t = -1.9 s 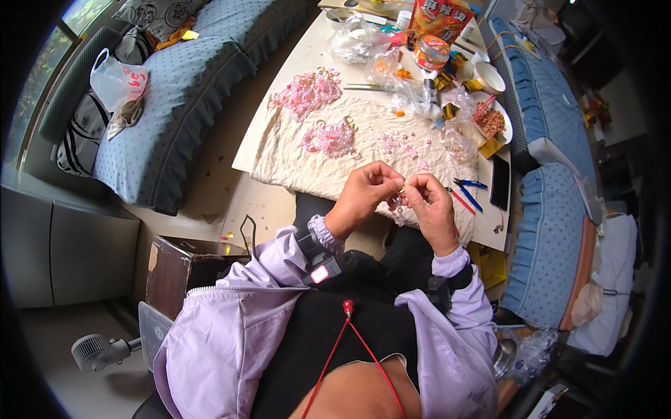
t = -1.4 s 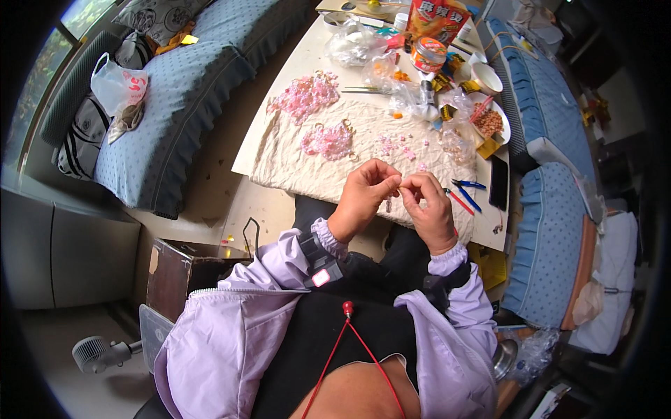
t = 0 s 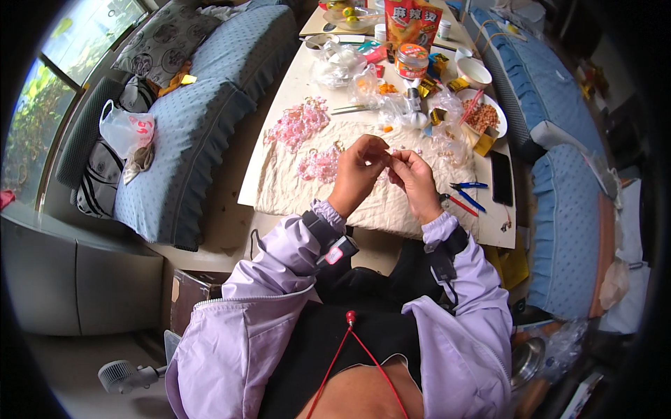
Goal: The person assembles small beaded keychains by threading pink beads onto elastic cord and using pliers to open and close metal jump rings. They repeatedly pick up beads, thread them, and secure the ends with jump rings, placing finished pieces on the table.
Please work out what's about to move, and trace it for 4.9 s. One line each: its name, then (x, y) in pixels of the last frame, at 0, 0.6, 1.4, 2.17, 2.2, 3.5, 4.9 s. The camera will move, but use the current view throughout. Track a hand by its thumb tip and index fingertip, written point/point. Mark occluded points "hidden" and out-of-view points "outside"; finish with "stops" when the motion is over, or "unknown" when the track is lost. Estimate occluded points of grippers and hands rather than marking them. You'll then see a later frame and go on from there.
pink beaded keychain with metal ring: (387, 159) (385, 164) (381, 156) (379, 148) (379, 148) (372, 150) (382, 154)
left hand: (386, 159)/(382, 148) (383, 154)/(378, 144) (380, 145)/(371, 129) (378, 149)/(380, 141) (379, 150)/(381, 142) (371, 140)/(370, 140) (384, 153)/(383, 147)
right hand: (393, 158)/(390, 159) (392, 160)/(390, 158) (385, 147)/(386, 144) (389, 138)/(391, 135) (389, 138)/(391, 135) (385, 140)/(384, 140) (391, 142)/(388, 140)

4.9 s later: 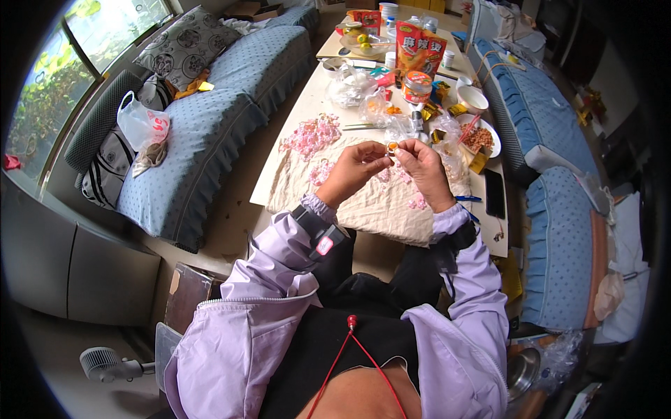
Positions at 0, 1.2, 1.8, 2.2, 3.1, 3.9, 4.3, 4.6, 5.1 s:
left hand: (391, 160)/(390, 156) (391, 170)/(398, 170) (393, 160)/(396, 164) (395, 169)/(392, 168) (390, 166)/(389, 166) (396, 177)/(396, 169) (393, 184)/(392, 166) (396, 188)/(386, 153) (394, 184)/(395, 176)

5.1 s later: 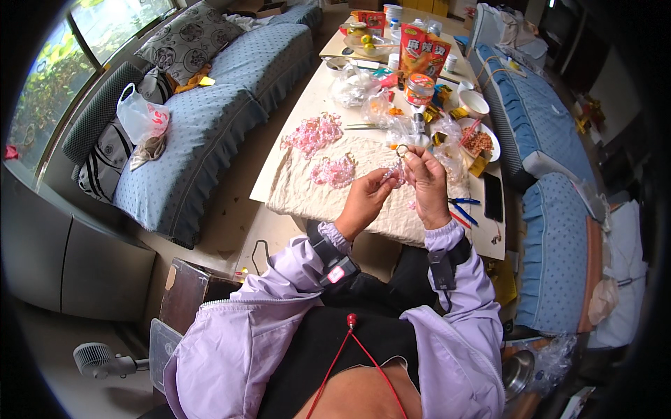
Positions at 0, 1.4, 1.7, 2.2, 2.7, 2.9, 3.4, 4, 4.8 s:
left hand: (396, 184)/(397, 176) (394, 151)/(394, 151) (394, 153)/(393, 150) (396, 155)/(393, 149) (392, 148)/(389, 144) (393, 148)/(390, 144) (391, 147)/(388, 143) (392, 151)/(384, 147) (393, 161)/(386, 158)
right hand: (409, 153)/(403, 152) (404, 156)/(397, 158) (403, 156)/(397, 161) (401, 158)/(396, 163) (397, 157)/(395, 158) (396, 157)/(394, 158) (398, 155)/(395, 157) (400, 158)/(401, 155) (405, 169)/(408, 164)

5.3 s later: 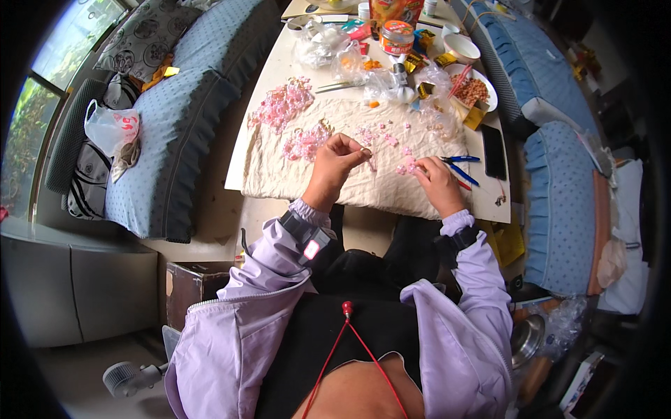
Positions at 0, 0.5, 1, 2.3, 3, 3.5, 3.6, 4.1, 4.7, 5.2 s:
pink beaded keychain with metal ring: (370, 160) (365, 175) (361, 172) (360, 177) (361, 177) (361, 169) (362, 167) (367, 159) (364, 144) (364, 142)
small pink bead charm: (409, 169) (408, 173) (404, 166) (380, 173) (379, 175) hidden hidden hidden hidden hidden
left hand: (365, 153)/(358, 148) (366, 159)/(360, 156) (365, 159)/(359, 157) (367, 165)/(359, 161) (368, 167)/(359, 163) (367, 157)/(361, 153) (368, 155)/(361, 150) (371, 145)/(364, 142) (370, 126)/(362, 124) (369, 123)/(362, 121)
right hand: (418, 172)/(421, 165) (410, 179)/(415, 167) (404, 162)/(403, 156) (381, 170)/(382, 158) (380, 170)/(381, 158) (380, 162)/(385, 157) (379, 161)/(384, 156) (380, 151)/(385, 147) (376, 135)/(383, 132) (378, 132)/(384, 128)

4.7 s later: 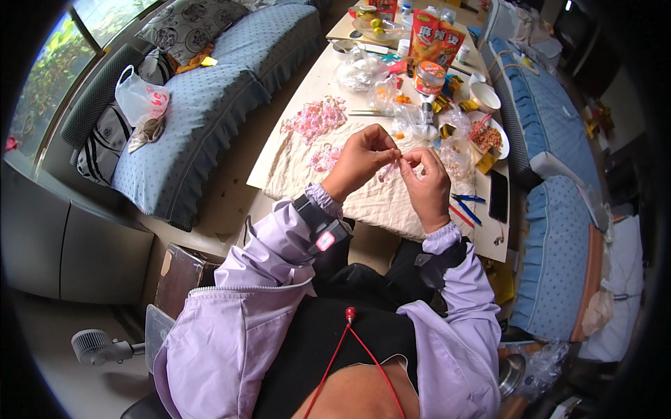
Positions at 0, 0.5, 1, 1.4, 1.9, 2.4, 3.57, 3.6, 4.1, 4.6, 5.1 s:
pink beaded keychain with metal ring: (391, 168) (391, 166) (387, 160) (388, 159) (383, 150) (375, 141) (383, 150) (383, 150) (390, 142) (389, 148) (394, 148)
red-handled pliers: (460, 214) (460, 214) (460, 214) (460, 214) (460, 214) (451, 213) hidden hidden (443, 217) stops
left hand: (399, 152)/(392, 150) (398, 150)/(392, 147) (394, 146)/(388, 145) (393, 144)/(387, 141) (386, 134)/(381, 132) (376, 125)/(371, 123) (385, 134)/(384, 132) (385, 134)/(384, 131) (388, 156)/(388, 139) (379, 155)/(387, 151) (383, 159)/(387, 141)
right hand: (403, 162)/(410, 160) (405, 159)/(411, 157) (432, 174)/(435, 170) (437, 181)/(440, 179) (444, 195)/(450, 187) (449, 218)/(465, 201) (391, 138)/(398, 137) (391, 139)/(398, 137) (400, 129)/(404, 131) (407, 130)/(411, 131) (408, 131)/(412, 132)

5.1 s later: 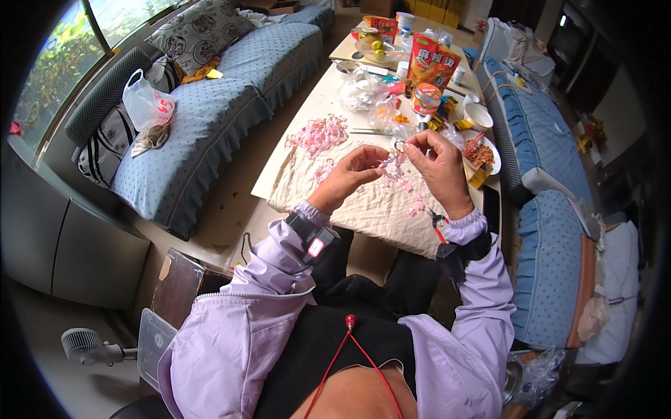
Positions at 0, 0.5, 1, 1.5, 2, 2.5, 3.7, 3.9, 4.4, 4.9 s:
pink beaded keychain with metal ring: (394, 161) (397, 161) (394, 164) (392, 169) (391, 173) (387, 180) (385, 194) (385, 194) (385, 193) (388, 198)
red-handled pliers: (439, 223) (439, 223) (439, 223) (439, 223) (439, 223) (440, 224) (411, 200) stops
left hand: (384, 172)/(387, 156) (401, 177)/(405, 159) (392, 180)/(397, 156) (392, 161)/(390, 157) (395, 167)/(390, 165) (387, 168)/(387, 174) (379, 180)/(383, 185) (380, 181)/(383, 185) (384, 183)/(385, 189) (384, 187)/(387, 191)
right hand: (408, 146)/(411, 147) (406, 149)/(410, 150) (407, 151)/(411, 151) (402, 160)/(408, 160) (402, 162)/(406, 162) (437, 220)/(448, 202) (416, 213)/(425, 186) (419, 214)/(426, 188) (420, 218)/(426, 192) (419, 215)/(426, 185)

